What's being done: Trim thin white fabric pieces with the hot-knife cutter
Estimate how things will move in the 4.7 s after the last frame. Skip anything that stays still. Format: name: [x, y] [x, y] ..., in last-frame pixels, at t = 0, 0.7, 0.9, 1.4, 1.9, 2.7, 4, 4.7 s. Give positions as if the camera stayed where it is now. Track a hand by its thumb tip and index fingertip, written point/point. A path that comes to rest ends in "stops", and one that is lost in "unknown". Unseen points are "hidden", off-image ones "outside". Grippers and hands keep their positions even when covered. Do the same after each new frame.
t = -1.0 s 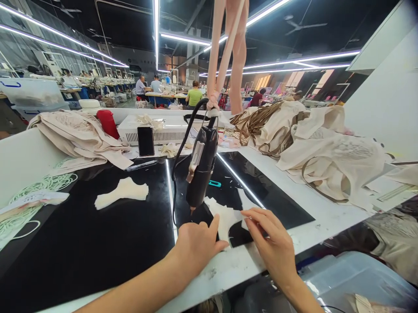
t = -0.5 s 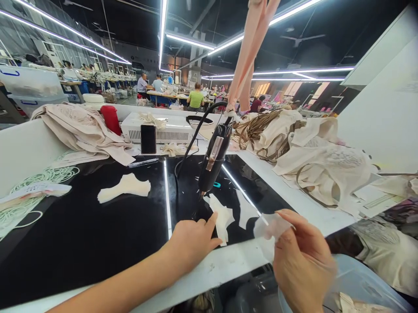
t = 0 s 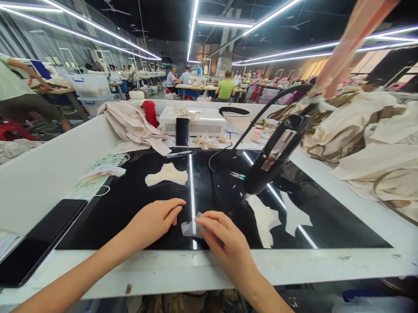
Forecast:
translucent white fabric piece: [192, 228] [202, 231] [199, 230] [197, 226] [197, 223] stops
translucent white fabric piece: [295, 216] [295, 216] [295, 216] [295, 216] [295, 216] [294, 215] [293, 216] [322, 196]
left hand: [180, 207]/[187, 207] [207, 216]/[209, 221] [202, 214]/[204, 218] [198, 212]/[199, 216] [195, 209]/[196, 213] [189, 198]/[188, 197] stops
right hand: [209, 226]/[198, 221] [227, 240]/[221, 226] [224, 237]/[218, 226] [225, 231]/[219, 234] [223, 232]/[219, 238] [291, 232]/[288, 227] [300, 229]/[290, 232] [373, 199]/[359, 200]

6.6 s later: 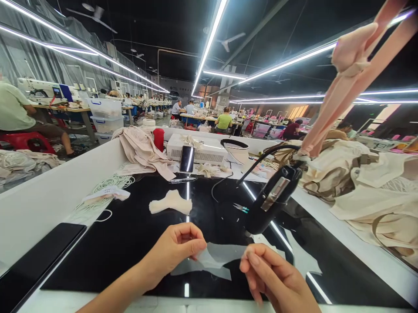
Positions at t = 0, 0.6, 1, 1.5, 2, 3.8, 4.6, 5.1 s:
translucent white fabric piece: [221, 255] [224, 249] [224, 242] [221, 244] [219, 241] [216, 274] [226, 257] [217, 267]
left hand: [213, 246]/[201, 249] [208, 243]/[192, 246] [206, 236]/[193, 241] [201, 222]/[188, 239] [201, 227]/[193, 234] [212, 273]/[219, 275] [228, 271]/[215, 268] [225, 269]/[219, 278]

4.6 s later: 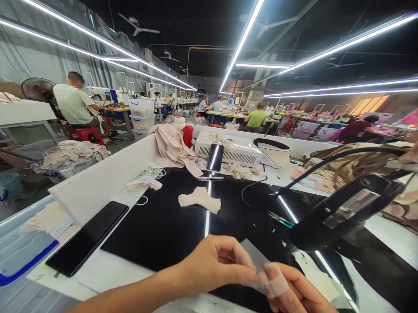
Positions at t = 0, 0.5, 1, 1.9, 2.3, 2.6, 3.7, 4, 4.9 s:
translucent white fabric piece: [231, 262] [231, 262] [231, 262] [228, 262] [227, 263] [228, 260] [240, 272] [243, 275] [244, 274]
translucent white fabric piece: [261, 265] [249, 273] [237, 258] [229, 263] [228, 263] [228, 261] [240, 275] stops
black hot-knife cutter: [343, 211] [343, 211] [343, 211] [343, 211] [343, 211] [343, 211] [343, 211] [341, 204] [304, 206]
left hand: [265, 282]/[246, 273] [260, 278]/[250, 285] [229, 257]/[230, 262] [216, 261]/[213, 270] [215, 260]/[211, 268] [215, 255]/[213, 268] [221, 273]/[234, 293] [222, 276]/[233, 289] [229, 275]/[234, 280]

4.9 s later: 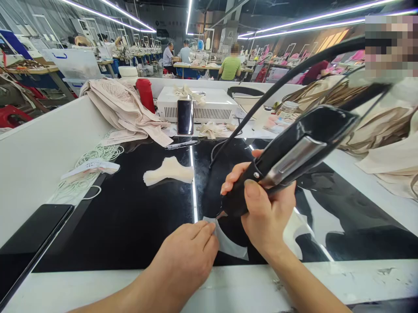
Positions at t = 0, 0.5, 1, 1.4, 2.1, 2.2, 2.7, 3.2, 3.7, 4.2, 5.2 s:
translucent white fabric piece: [221, 238] [221, 238] [222, 238] [223, 239] [222, 240] [222, 240] [222, 240] [223, 230] [205, 226] [201, 231] [203, 237]
translucent white fabric piece: [221, 237] [221, 237] [222, 237] [223, 238] [222, 239] [222, 239] [222, 239] [222, 229] [205, 225] [201, 231] [203, 237]
black hot-knife cutter: [287, 161] [279, 161] [266, 161] [318, 170] [388, 212] [383, 214] [391, 227] [390, 203] [290, 183] [244, 177] [242, 185]
left hand: [207, 241]/[213, 241] [210, 241]/[213, 243] [210, 244]/[213, 245] [207, 245]/[217, 240] [200, 244]/[217, 238] [200, 246]/[217, 239] [202, 245]/[217, 240] [212, 238]/[222, 231] [182, 239]/[187, 224] [184, 238]/[185, 234] [174, 250]/[186, 243]
right hand: [243, 180]/[255, 167] [237, 179]/[248, 172] [230, 179]/[240, 169] [276, 193]/[279, 162] [336, 232]/[328, 185] [332, 233]/[325, 187] [343, 245]/[330, 195] [308, 224]/[315, 186] [231, 204]/[251, 172] [203, 193]/[225, 168] [200, 201]/[222, 174]

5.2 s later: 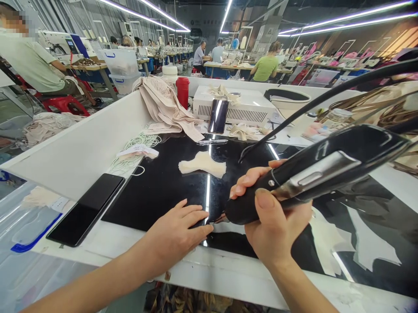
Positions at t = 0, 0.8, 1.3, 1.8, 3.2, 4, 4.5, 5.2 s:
translucent white fabric piece: [229, 228] [221, 230] [235, 222] [237, 224] [228, 228] [229, 215] [227, 214] [228, 217]
translucent white fabric piece: [229, 228] [221, 230] [235, 221] [237, 223] [228, 228] [229, 214] [227, 213] [228, 217]
black hot-knife cutter: [310, 174] [308, 181] [354, 185] [359, 171] [328, 188] [385, 184] [363, 171] [353, 174]
left hand: [199, 233]/[211, 230] [197, 228]/[206, 226] [212, 216]/[227, 211] [224, 231]/[242, 212] [226, 249]/[247, 212] [212, 201]/[211, 207] [232, 237]/[238, 211] [234, 251]/[239, 213]
right hand: [254, 185]/[273, 167] [255, 195]/[272, 175] [297, 186]/[316, 166] [290, 178]/[312, 163] [278, 200]/[290, 176] [318, 187]/[339, 169] [294, 179]/[314, 163] [292, 181]/[312, 166]

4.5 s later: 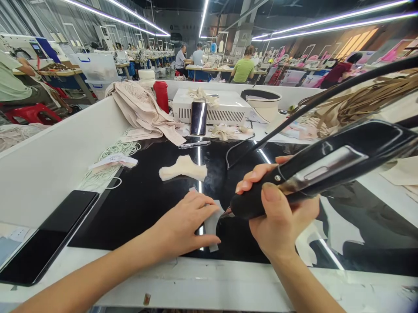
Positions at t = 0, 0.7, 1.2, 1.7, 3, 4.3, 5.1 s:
translucent white fabric piece: [212, 218] [213, 222] [214, 221] [214, 220] [226, 219] [221, 222] [222, 225]
translucent white fabric piece: [212, 217] [213, 221] [214, 220] [214, 220] [226, 218] [221, 221] [222, 224]
black hot-knife cutter: [317, 169] [309, 171] [316, 189] [311, 183] [356, 190] [328, 187] [320, 201]
left hand: [218, 242]/[222, 213] [220, 257]/[224, 215] [221, 259]/[226, 216] [220, 259]/[225, 216] [213, 228]/[218, 226] [214, 234]/[219, 236] [217, 259]/[226, 239]
right hand: [261, 180]/[278, 162] [259, 182]/[277, 166] [265, 201]/[280, 177] [261, 194]/[277, 172] [300, 190]/[327, 175] [268, 192]/[293, 175] [267, 207]/[287, 185]

